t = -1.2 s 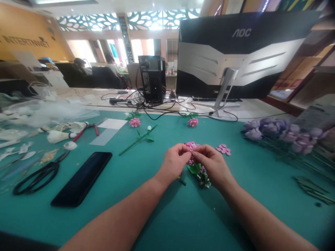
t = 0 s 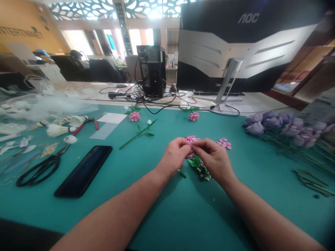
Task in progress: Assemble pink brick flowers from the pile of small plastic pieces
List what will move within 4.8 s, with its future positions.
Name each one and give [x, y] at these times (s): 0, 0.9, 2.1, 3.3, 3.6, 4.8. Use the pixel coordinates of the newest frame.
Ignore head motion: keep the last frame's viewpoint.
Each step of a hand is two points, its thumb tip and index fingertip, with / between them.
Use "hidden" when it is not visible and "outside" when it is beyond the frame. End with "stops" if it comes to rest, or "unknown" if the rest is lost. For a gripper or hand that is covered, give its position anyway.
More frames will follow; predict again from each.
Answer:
pink brick petal piece: [192, 145] [177, 137] [180, 138] [182, 141] [185, 141] [191, 146]
left hand: [190, 148]/[190, 149] [178, 137]/[178, 136] [181, 138]/[180, 138] [184, 142]/[181, 141] [185, 144]/[188, 138] [193, 145]/[191, 143]
right hand: [193, 148]/[192, 147] [193, 166]/[190, 164] [189, 159]/[190, 161] [195, 151]/[193, 154] [193, 150]/[194, 149] [194, 147]/[196, 147]

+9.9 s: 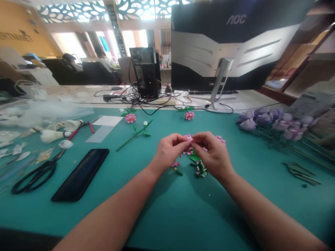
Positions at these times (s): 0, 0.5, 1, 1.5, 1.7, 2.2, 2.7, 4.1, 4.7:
pink brick petal piece: [191, 141] [179, 136] [178, 135] [178, 136] [178, 136] [177, 135] [176, 134] [179, 136] [186, 143]
left hand: [191, 143]/[189, 142] [180, 138]/[181, 135] [179, 136]/[179, 134] [178, 137]/[180, 135] [178, 137]/[179, 134] [177, 135]/[178, 134] [176, 135]/[177, 133] [179, 137]/[180, 134] [186, 142]/[185, 141]
right hand: [193, 145]/[193, 140] [190, 151]/[186, 152] [185, 158]/[179, 159] [177, 166]/[176, 168] [182, 162]/[179, 161] [190, 154]/[190, 155] [193, 151]/[188, 152] [192, 148]/[190, 145] [189, 146]/[192, 145]

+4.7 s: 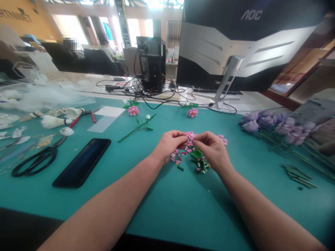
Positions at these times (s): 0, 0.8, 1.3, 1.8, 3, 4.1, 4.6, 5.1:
pink brick petal piece: [189, 138] [192, 139] [192, 138] [215, 128] [225, 142] hidden hidden hidden
left hand: [189, 138]/[188, 136] [193, 140]/[191, 139] [194, 141]/[191, 140] [190, 135]/[188, 136] [187, 132]/[185, 134] [181, 126]/[179, 137] [184, 128]/[181, 138] [187, 132]/[185, 141]
right hand: [192, 141]/[195, 141] [193, 140]/[197, 141] [194, 140]/[197, 141] [217, 128]/[218, 129] [226, 144]/[228, 135] [212, 143]/[208, 143] [207, 147]/[208, 148] [207, 144]/[208, 145]

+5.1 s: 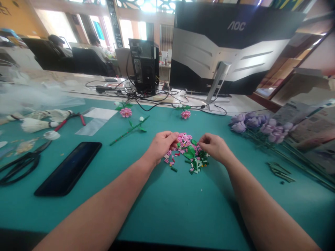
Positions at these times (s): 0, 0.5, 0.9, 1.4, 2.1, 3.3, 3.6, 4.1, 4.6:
small pink brick piece: hidden [186, 145] [177, 136] [177, 136] [177, 136] [178, 137] [181, 139] [182, 140] [184, 141]
left hand: [180, 134]/[178, 143] [187, 145]/[185, 147] [179, 137]/[178, 138] [179, 137]/[178, 139] [179, 137]/[178, 138] [181, 137]/[178, 139] [184, 139]/[181, 141] [185, 139]/[182, 141] [185, 141]/[182, 142]
right hand: [200, 145]/[200, 146] [188, 145]/[188, 146] [193, 153]/[191, 157] [180, 156]/[177, 158] [179, 159]/[179, 160] [187, 149]/[184, 151] [189, 141]/[187, 139] [188, 141]/[186, 140] [185, 143]/[185, 142]

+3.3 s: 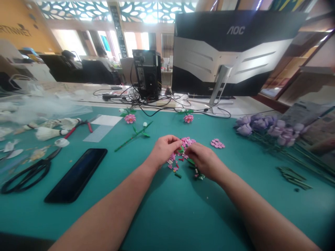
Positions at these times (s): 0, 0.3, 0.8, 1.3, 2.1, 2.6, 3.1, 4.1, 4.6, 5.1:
small pink brick piece: [181, 142] [184, 144] [185, 145] [187, 146] [188, 148] [189, 148] [190, 149] [188, 147] [187, 146] [178, 139]
left hand: [184, 142]/[182, 144] [187, 144]/[184, 146] [188, 144]/[186, 146] [189, 146]/[186, 147] [190, 149]/[188, 149] [190, 150]/[189, 150] [190, 150]/[188, 151] [190, 147]/[188, 149] [188, 145]/[186, 147] [179, 139]/[178, 140]
right hand: [190, 154]/[187, 157] [193, 146]/[190, 144] [191, 146]/[190, 145] [188, 149]/[189, 147] [188, 149]/[192, 148] [189, 150]/[193, 148] [189, 150]/[194, 148] [188, 148]/[189, 148] [188, 146]/[187, 145] [185, 155]/[182, 157]

